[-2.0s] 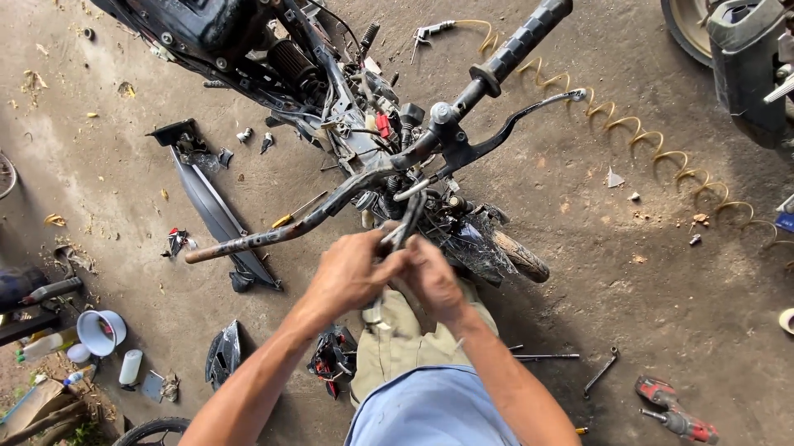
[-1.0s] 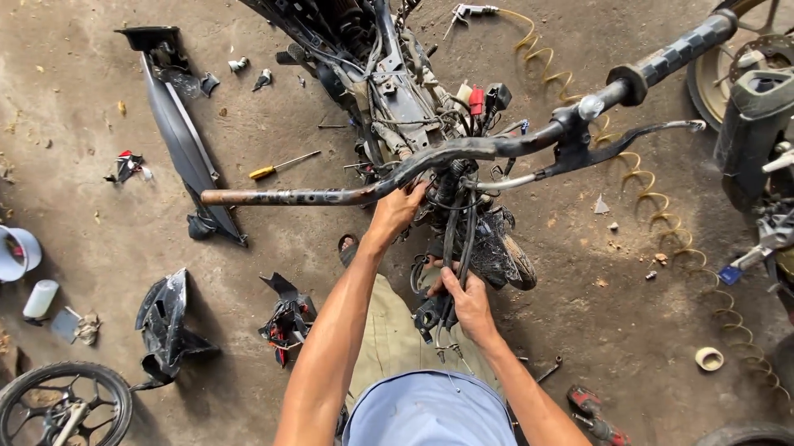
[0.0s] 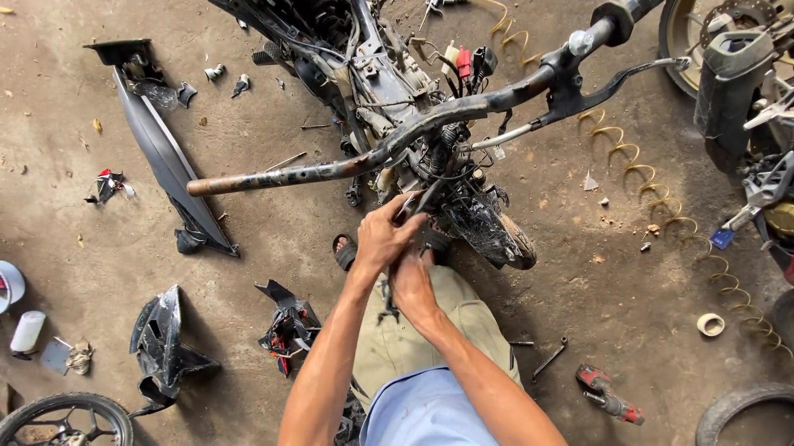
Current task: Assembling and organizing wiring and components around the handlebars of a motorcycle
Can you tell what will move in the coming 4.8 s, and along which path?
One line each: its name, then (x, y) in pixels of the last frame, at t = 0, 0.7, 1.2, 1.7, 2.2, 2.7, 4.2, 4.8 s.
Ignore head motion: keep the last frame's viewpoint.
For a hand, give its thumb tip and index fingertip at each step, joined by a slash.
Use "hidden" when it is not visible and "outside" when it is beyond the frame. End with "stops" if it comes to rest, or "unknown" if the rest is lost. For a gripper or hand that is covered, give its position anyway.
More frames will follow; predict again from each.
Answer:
black cable with switch housing: (416, 235) (413, 240) (492, 258) (550, 201) (550, 313) (464, 314) (470, 263) (378, 269)
pair of thin control cables: (416, 217) (410, 222) (415, 229) (426, 250) (413, 249) (395, 236) (419, 211) (419, 211)
left hand: (425, 217)/(415, 195) (418, 236)/(418, 217) (432, 244)/(432, 234) (440, 246)/(437, 229) (428, 246)/(431, 241) (417, 239)/(414, 233) (472, 276)/(470, 259) (374, 288)/(380, 290)
right hand: (389, 263)/(390, 261) (398, 275)/(404, 258) (487, 256)/(491, 244) (530, 155)/(527, 144) (553, 293)/(546, 282) (466, 310)/(467, 291) (468, 237)/(462, 218) (528, 278)/(542, 268)

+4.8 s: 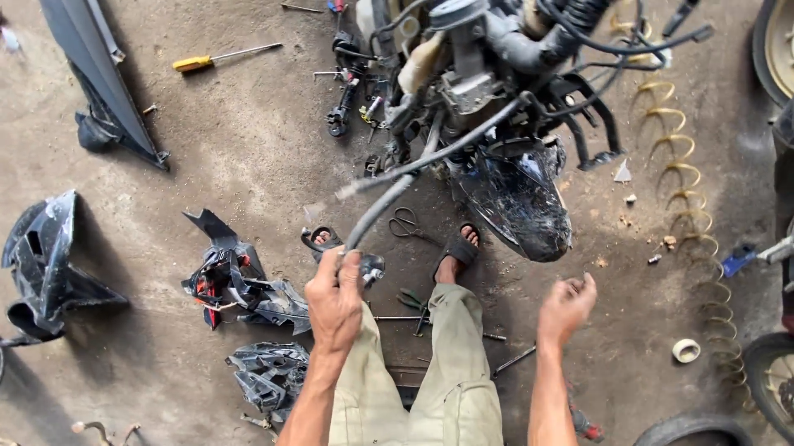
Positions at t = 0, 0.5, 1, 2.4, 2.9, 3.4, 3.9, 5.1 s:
black cable with switch housing: (366, 229) (345, 229) (363, 213) (389, 133) (406, 118) (389, 143) (396, 142) (406, 127)
motorcycle front wheel with black fender: (519, 204) (553, 189) (568, 154) (566, 153) (566, 153) (566, 153) (576, 148) (534, 189)
left hand: (355, 258)/(363, 262) (331, 252)/(331, 262) (341, 234)/(345, 224) (391, 132)/(386, 108) (403, 131)/(393, 121) (390, 152)/(374, 147) (415, 141)/(390, 129) (410, 115)/(399, 107)
right hand: (564, 278)/(587, 270) (560, 213)/(565, 215) (609, 168)/(594, 156) (409, 283)/(413, 275) (471, 257)/(478, 250) (621, 124)/(626, 109) (645, 114)/(613, 134) (594, 207)/(562, 199)

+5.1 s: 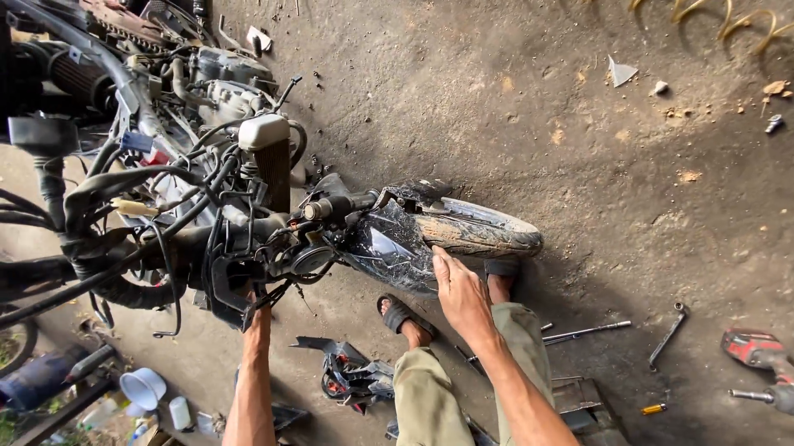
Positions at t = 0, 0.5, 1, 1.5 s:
motorcycle front wheel with black fender: (428, 238) (447, 244) stops
metal T-handle socket wrench: (571, 334) (571, 334) (571, 334) (410, 394)
left hand: (261, 280)/(259, 275) (324, 375)/(325, 369) (423, 406)/(427, 396) (382, 389)/(401, 389)
right hand: (437, 256)/(431, 249) (359, 240)/(350, 242) (371, 229)/(375, 230) (384, 216)/(383, 216)

